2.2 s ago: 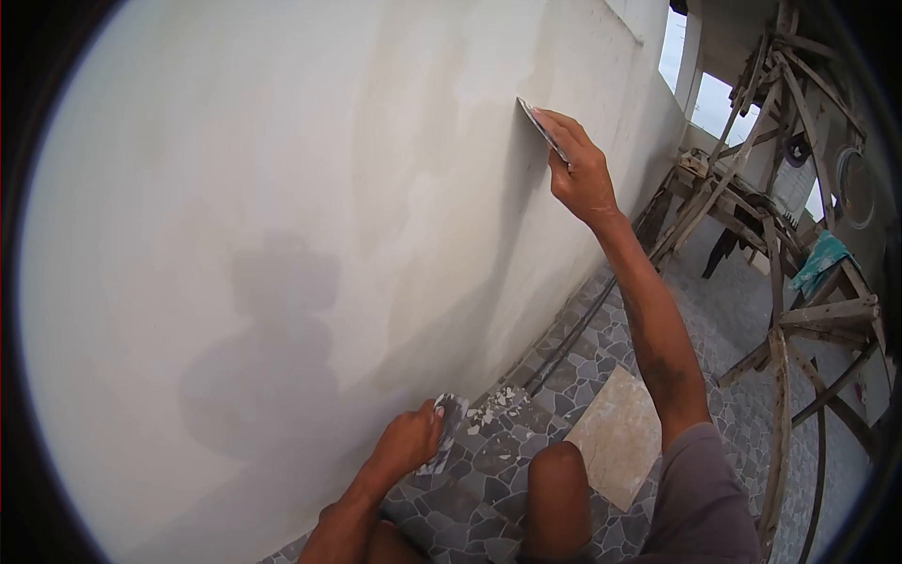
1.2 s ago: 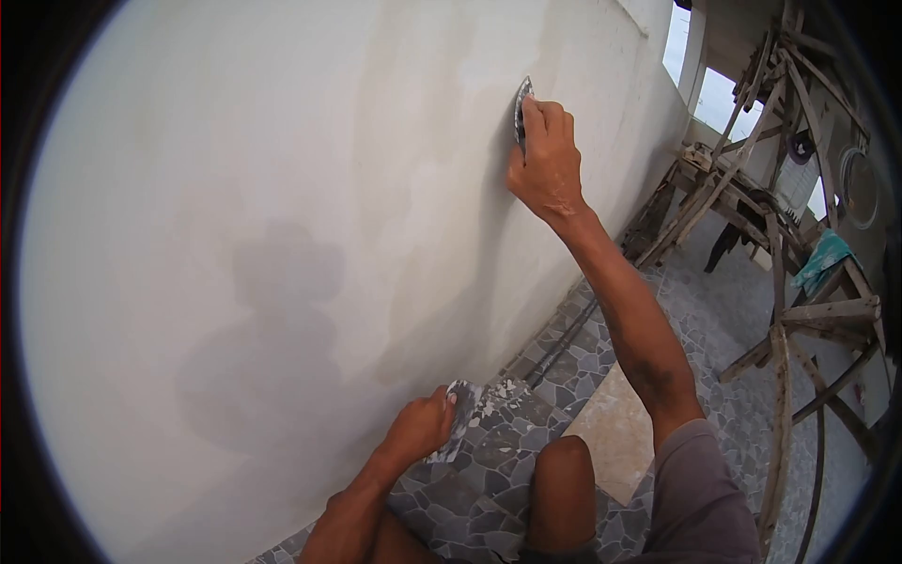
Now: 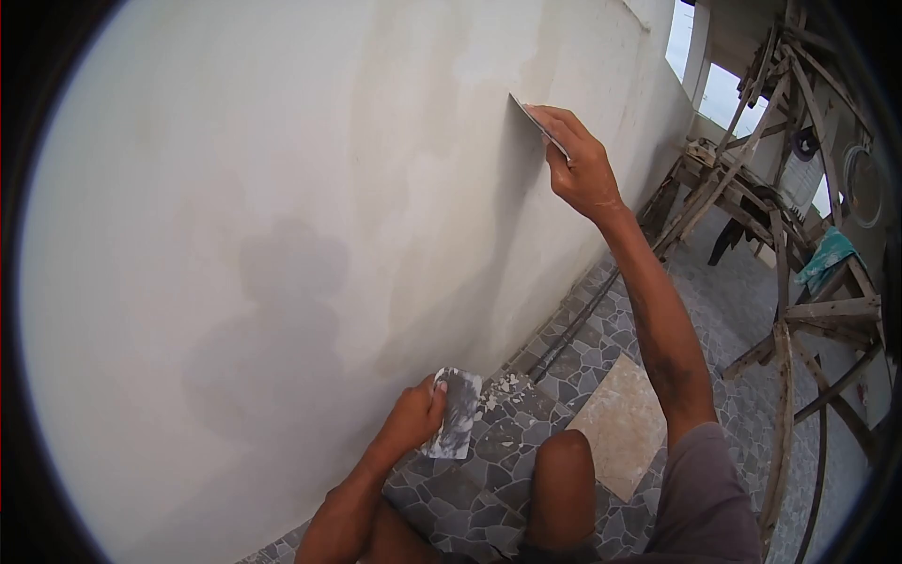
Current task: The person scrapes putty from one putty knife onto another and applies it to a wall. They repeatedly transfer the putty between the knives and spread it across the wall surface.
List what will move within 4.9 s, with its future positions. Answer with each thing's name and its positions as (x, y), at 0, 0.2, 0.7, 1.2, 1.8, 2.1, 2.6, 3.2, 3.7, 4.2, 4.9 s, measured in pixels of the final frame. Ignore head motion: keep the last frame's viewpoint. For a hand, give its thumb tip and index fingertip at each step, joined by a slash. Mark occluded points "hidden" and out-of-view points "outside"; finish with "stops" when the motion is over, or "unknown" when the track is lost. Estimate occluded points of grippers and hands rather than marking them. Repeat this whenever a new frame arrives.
metal putty knife with dark grip: (540, 128) (575, 96) (559, 88) (509, 225) (516, 382) (515, 380) (551, 388) (565, 399) (544, 353) (563, 327) (610, 291)
wide putty-smeared metal blade: (451, 413) (452, 411) (450, 410) (462, 400) (461, 399) (465, 404) (467, 396) (517, 378) (499, 380) (539, 324) (536, 263)
left hand: (444, 386)/(441, 391) (441, 382)/(439, 390) (432, 379)/(439, 385) (452, 379)/(455, 372) (453, 373)/(466, 379) (458, 378)/(466, 377) (456, 372)/(453, 364) (509, 356)/(504, 364) (499, 360)/(490, 359) (534, 329)/(526, 328) (535, 260)/(522, 265)
right hand: (554, 142)/(529, 110) (584, 110)/(567, 81) (567, 102)/(548, 73) (528, 243)/(503, 206) (525, 387)/(502, 364) (523, 407)/(491, 399) (577, 403)/(552, 383) (595, 413)/(575, 401) (556, 360)/(549, 353) (558, 350)/(553, 339) (607, 318)/(598, 292)

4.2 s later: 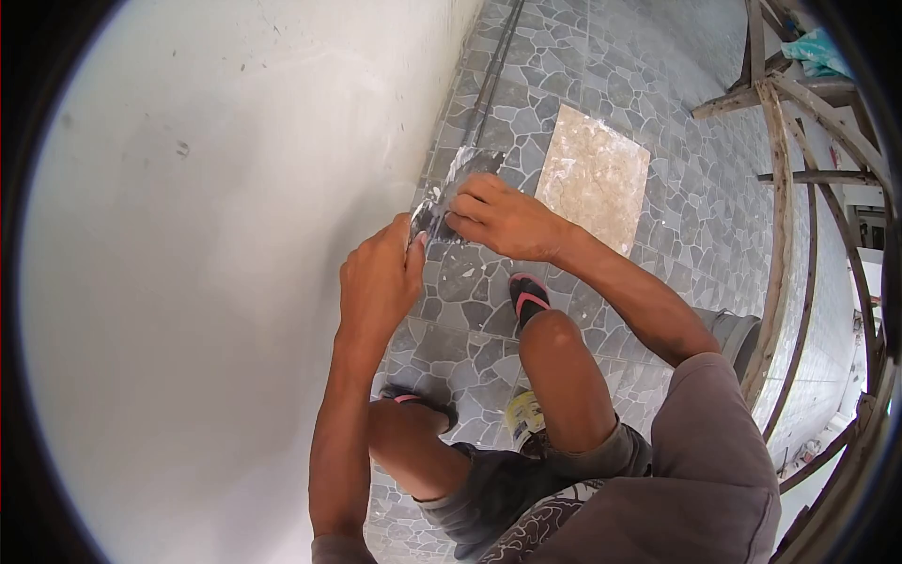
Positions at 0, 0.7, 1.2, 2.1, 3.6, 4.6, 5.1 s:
metal putty knife with dark grip: (468, 190) (545, 190) (582, 481) hidden hidden (822, 303) (837, 282)
wide putty-smeared metal blade: (423, 221) (332, 239) (339, 414) hidden hidden hidden (677, 53)
left hand: (419, 239)/(406, 240) (321, 253)/(309, 255) (242, 295)/(266, 275) unknown
right hand: (475, 236)/(459, 221) (552, 266)/(516, 233) (631, 512)/(653, 494) unknown

